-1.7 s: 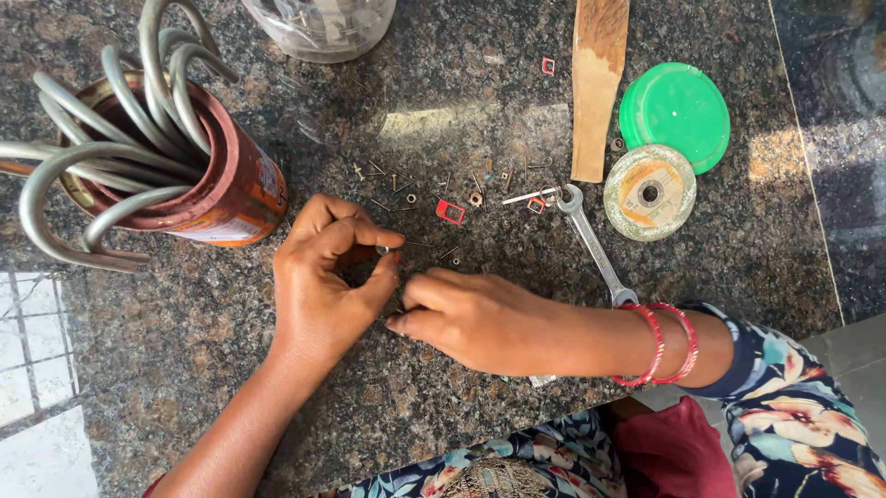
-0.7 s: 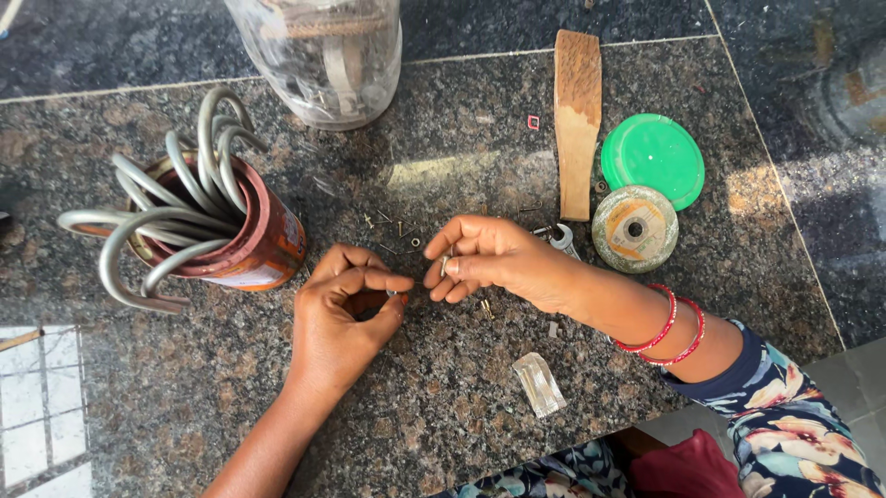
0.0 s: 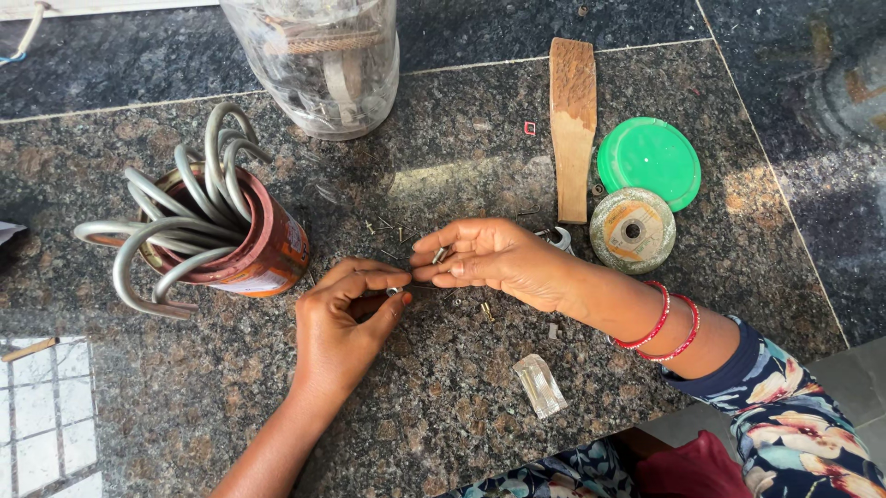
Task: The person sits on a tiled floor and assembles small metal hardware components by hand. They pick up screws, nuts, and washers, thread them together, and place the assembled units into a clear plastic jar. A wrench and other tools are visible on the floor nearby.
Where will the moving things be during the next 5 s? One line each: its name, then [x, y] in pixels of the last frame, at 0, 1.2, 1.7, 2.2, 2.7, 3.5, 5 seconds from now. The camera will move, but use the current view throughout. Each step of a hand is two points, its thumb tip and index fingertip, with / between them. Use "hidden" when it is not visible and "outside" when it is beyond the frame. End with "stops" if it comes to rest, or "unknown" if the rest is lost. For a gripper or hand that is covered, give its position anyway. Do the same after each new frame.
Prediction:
left hand: [401, 297]/[405, 278] [415, 310]/[415, 290] [364, 199]/[371, 191] outside [442, 266]/[451, 230] [371, 266]/[392, 232] [411, 261]/[428, 228]
right hand: [450, 266]/[421, 250] [428, 298]/[423, 304] [452, 147]/[438, 146] outside [474, 237]/[464, 228] [489, 242]/[496, 234] [453, 241]/[448, 234]

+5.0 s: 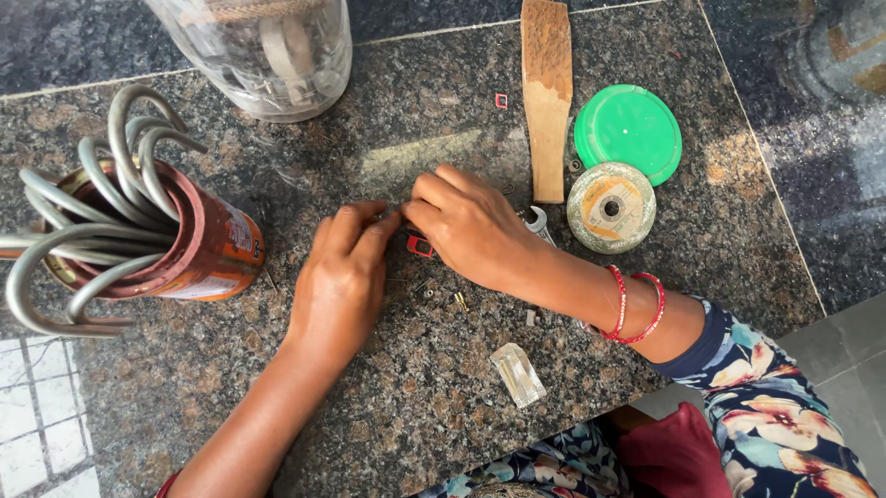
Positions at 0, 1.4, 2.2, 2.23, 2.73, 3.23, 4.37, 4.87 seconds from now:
small round nut: hidden hidden [442, 218] [437, 218] [425, 225] hidden hidden hidden
left hand: [375, 251]/[391, 214] [379, 249]/[380, 236] [393, 254]/[406, 247] [391, 255]/[406, 247] [381, 275]/[399, 228] [388, 268]/[401, 235] unknown
right hand: [421, 226]/[415, 218] [445, 210]/[436, 214] [450, 202]/[427, 212] [449, 202]/[425, 211] [454, 211]/[413, 198] [437, 228]/[415, 221] unknown

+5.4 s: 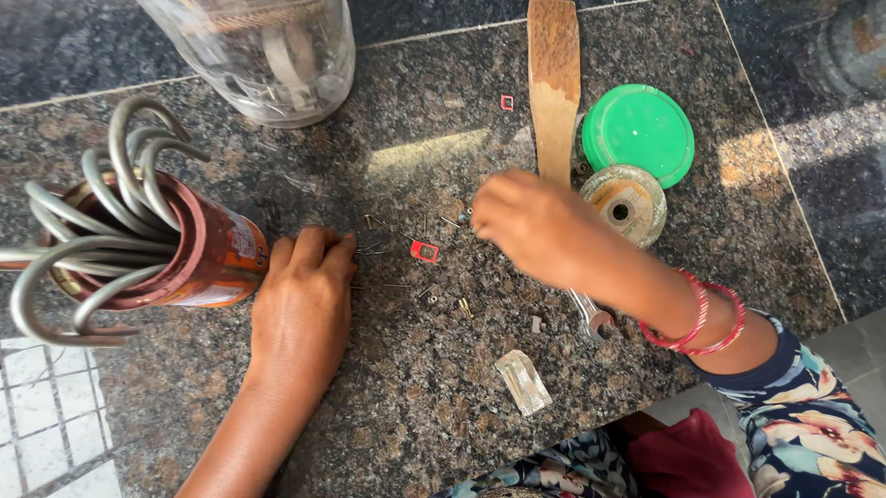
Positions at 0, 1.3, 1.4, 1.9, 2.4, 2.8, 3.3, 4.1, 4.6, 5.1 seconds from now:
large red SIM adapter: [424, 250] [424, 250] [424, 250] [424, 250] [424, 250] [424, 250] [424, 250] [411, 273] stops
small silver-white strip: hidden [481, 216] [457, 253] hidden hidden hidden hidden hidden hidden hidden
left hand: [340, 271]/[348, 239] [361, 260]/[352, 251] [381, 266]/[373, 235] [332, 298]/[346, 260] [369, 298]/[380, 274] [400, 276]/[423, 240] [409, 271]/[423, 245] [400, 281]/[386, 252] [393, 276]/[386, 258] [392, 270]/[383, 263]
right hand: [484, 228]/[488, 222] [493, 221]/[487, 225] [472, 260]/[468, 260] [520, 184]/[508, 173] [497, 230]/[503, 222] [506, 106]/[515, 99] [501, 110]/[507, 93] [451, 251]/[452, 233] [434, 281]/[438, 263] [421, 284]/[431, 263]

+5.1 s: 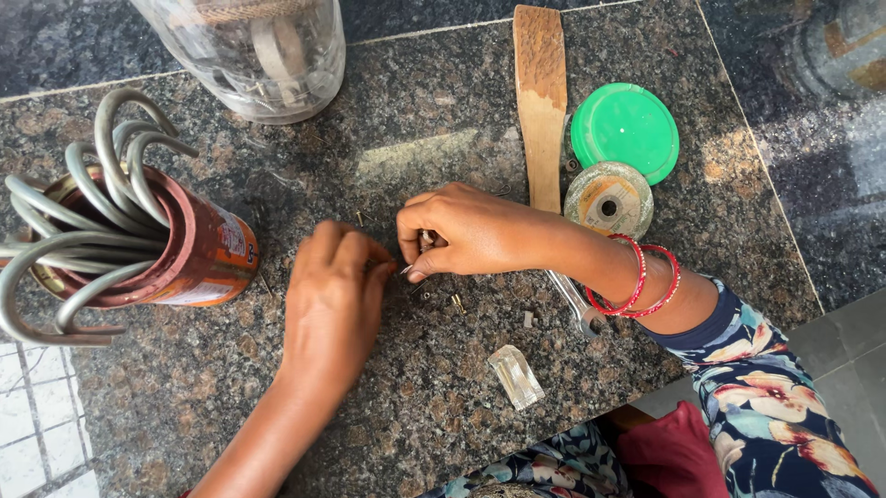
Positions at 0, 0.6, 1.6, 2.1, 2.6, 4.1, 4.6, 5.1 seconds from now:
large red SIM adapter: [399, 266] [397, 262] outside stops
small red plastic frame: hidden [400, 255] outside outside outside hidden hidden hidden
small red plastic frame: hidden [400, 255] outside outside outside hidden hidden hidden
left hand: [385, 267]/[375, 259] [386, 261]/[390, 246] outside [80, 95]/[64, 70] outside [337, 279]/[348, 255] [355, 273]/[349, 270] [352, 275]/[349, 270]
right hand: [414, 280]/[423, 260] [404, 260]/[403, 247] [419, 226]/[408, 220] [373, 125]/[355, 116] unknown

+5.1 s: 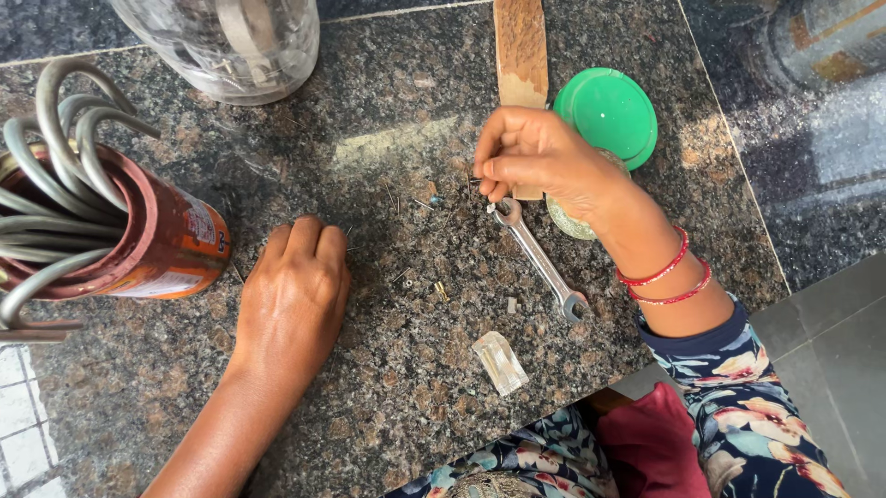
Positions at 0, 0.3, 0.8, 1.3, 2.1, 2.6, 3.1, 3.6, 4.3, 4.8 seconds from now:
left hand: [331, 263]/[328, 257] [319, 271]/[330, 251] [335, 240]/[331, 229] [331, 242]/[332, 240] [337, 244]/[319, 246] [331, 238]/[313, 233] [375, 227]/[395, 220] outside [315, 235]/[332, 198] [292, 240]/[308, 218]
right hand: [486, 172]/[485, 168] [456, 226]/[452, 217] [520, 132]/[515, 134] [492, 178]/[486, 165] [490, 145]/[487, 150] [483, 155]/[463, 153] [427, 173]/[408, 169] outside [410, 199]/[390, 191] [406, 190]/[404, 186]

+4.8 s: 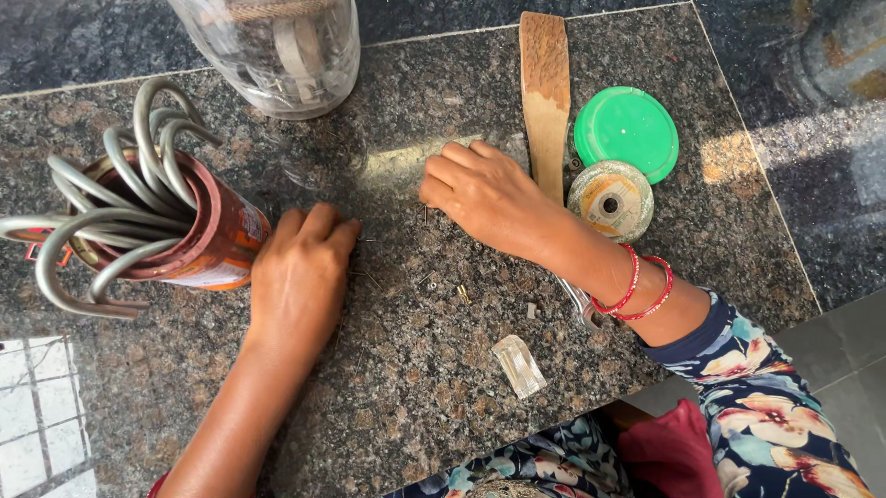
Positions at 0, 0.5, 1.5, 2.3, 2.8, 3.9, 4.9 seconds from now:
left hand: [335, 248]/[349, 227] [360, 243]/[352, 239] [348, 265]/[357, 247] [346, 253]/[348, 248] [345, 260]/[346, 253] [331, 259]/[335, 250] outside
right hand: [440, 203]/[438, 199] [439, 209]/[438, 207] [460, 220]/[462, 220] [351, 142]/[357, 140] [349, 154]/[354, 147] [385, 253]/[384, 249] outside

